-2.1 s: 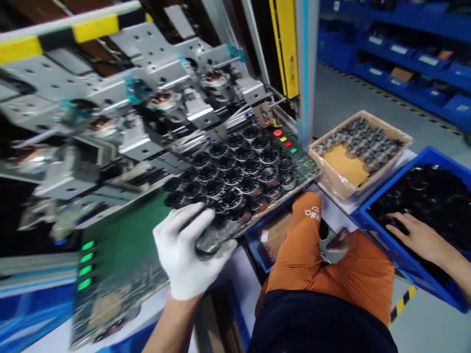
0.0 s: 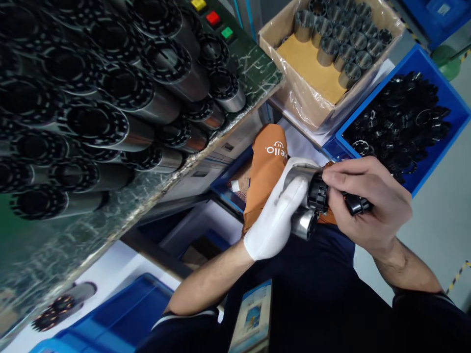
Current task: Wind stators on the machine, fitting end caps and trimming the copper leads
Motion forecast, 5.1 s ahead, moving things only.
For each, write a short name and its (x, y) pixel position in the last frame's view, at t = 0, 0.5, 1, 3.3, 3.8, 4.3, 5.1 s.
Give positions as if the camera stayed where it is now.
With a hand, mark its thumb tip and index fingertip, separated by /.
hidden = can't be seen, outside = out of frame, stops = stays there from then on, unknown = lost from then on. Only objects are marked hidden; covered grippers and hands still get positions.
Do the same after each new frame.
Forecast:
pair of steel stator cores: (302, 204) (300, 199) (297, 188) (308, 195) (314, 187) (314, 186) (309, 180)
bunch of black plastic end caps: hidden hidden hidden hidden (394, 144) (343, 190) (342, 187)
left hand: (298, 174)/(317, 171) (306, 175)/(319, 175) (327, 201)/(316, 180) (296, 173)/(310, 180) (304, 164)/(311, 167) (298, 166)/(314, 167) (321, 182)/(317, 169)
right hand: (323, 185)/(316, 186) (325, 184)/(316, 188) (316, 189)/(311, 188) (343, 164)/(343, 159) (371, 141)/(381, 134) (315, 209)/(321, 173) (325, 201)/(334, 173)

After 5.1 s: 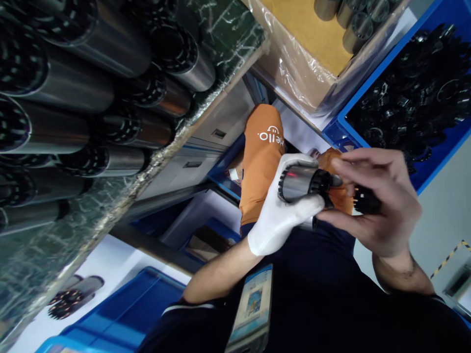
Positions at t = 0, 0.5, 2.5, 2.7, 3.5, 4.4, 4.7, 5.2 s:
pair of steel stator cores: (300, 192) (294, 183) (70, 186) outside hidden hidden hidden hidden
pair of steel stator cores: hidden hidden hidden hidden hidden (292, 187) (306, 180) (316, 202)
bunch of black plastic end caps: hidden hidden hidden hidden hidden (451, 102) (398, 152) (384, 186)
left hand: (318, 189)/(314, 165) (262, 142)/(296, 149) (129, 184)/(54, 160) (151, 216)/(38, 206) (393, 24)/(383, 16) (289, 160)/(301, 170) (306, 174)/(311, 143) (287, 180)/(314, 164)

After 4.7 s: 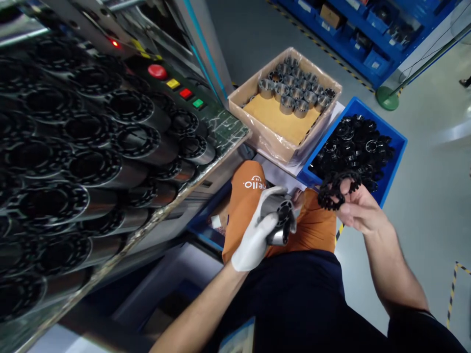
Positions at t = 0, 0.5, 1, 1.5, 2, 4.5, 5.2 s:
pair of steel stator cores: (279, 219) (283, 234) (279, 232) (270, 225) (263, 223) (282, 229) (289, 235)
bunch of black plastic end caps: (336, 191) (321, 216) (308, 211) (312, 205) (315, 208) hidden hidden
bunch of black plastic end caps: hidden hidden hidden hidden hidden (338, 176) (306, 210)
left hand: (275, 214)/(282, 190) (259, 220)/(282, 206) (266, 219)/(290, 203) (281, 218)/(275, 201) (294, 236)/(274, 203) (269, 203)/(287, 217) (269, 214)/(296, 214)
right hand: (339, 210)/(339, 193) (306, 222)/(308, 224) (298, 214)/(297, 227) (297, 225)/(295, 215) (302, 234)/(301, 222) (339, 180)/(333, 172) (306, 219)/(297, 213)

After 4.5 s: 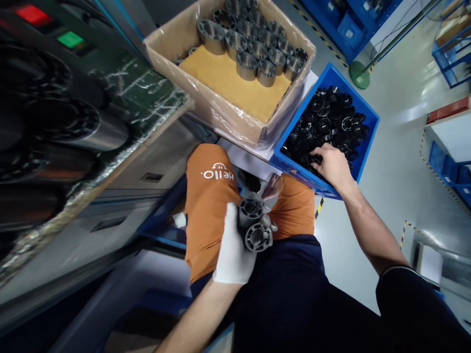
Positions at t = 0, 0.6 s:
pair of steel stator cores: (255, 225) (259, 238)
bunch of black plastic end caps: (315, 159) (279, 205)
left hand: (234, 197)/(260, 210) (226, 218)/(268, 209)
right hand: (316, 163)/(310, 154) (280, 215)/(267, 212)

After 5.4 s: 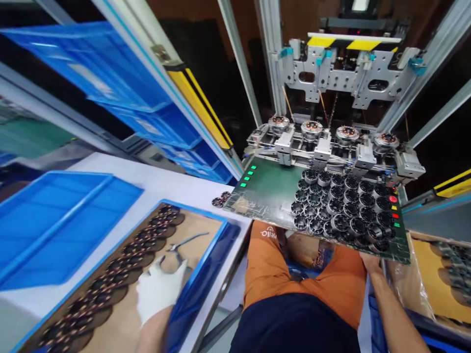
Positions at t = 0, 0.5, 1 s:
left hand: (188, 255)/(167, 257) (189, 257)/(176, 269) (174, 251)/(171, 254)

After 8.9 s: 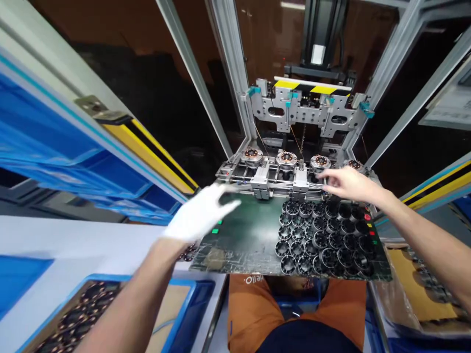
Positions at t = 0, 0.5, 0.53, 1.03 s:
left hand: (236, 201)/(234, 192) (259, 158)/(260, 158) (259, 158)/(260, 157) (264, 167)/(254, 158)
right hand: (323, 187)/(316, 180) (295, 164)/(299, 158) (295, 163)/(299, 157) (284, 174)/(288, 169)

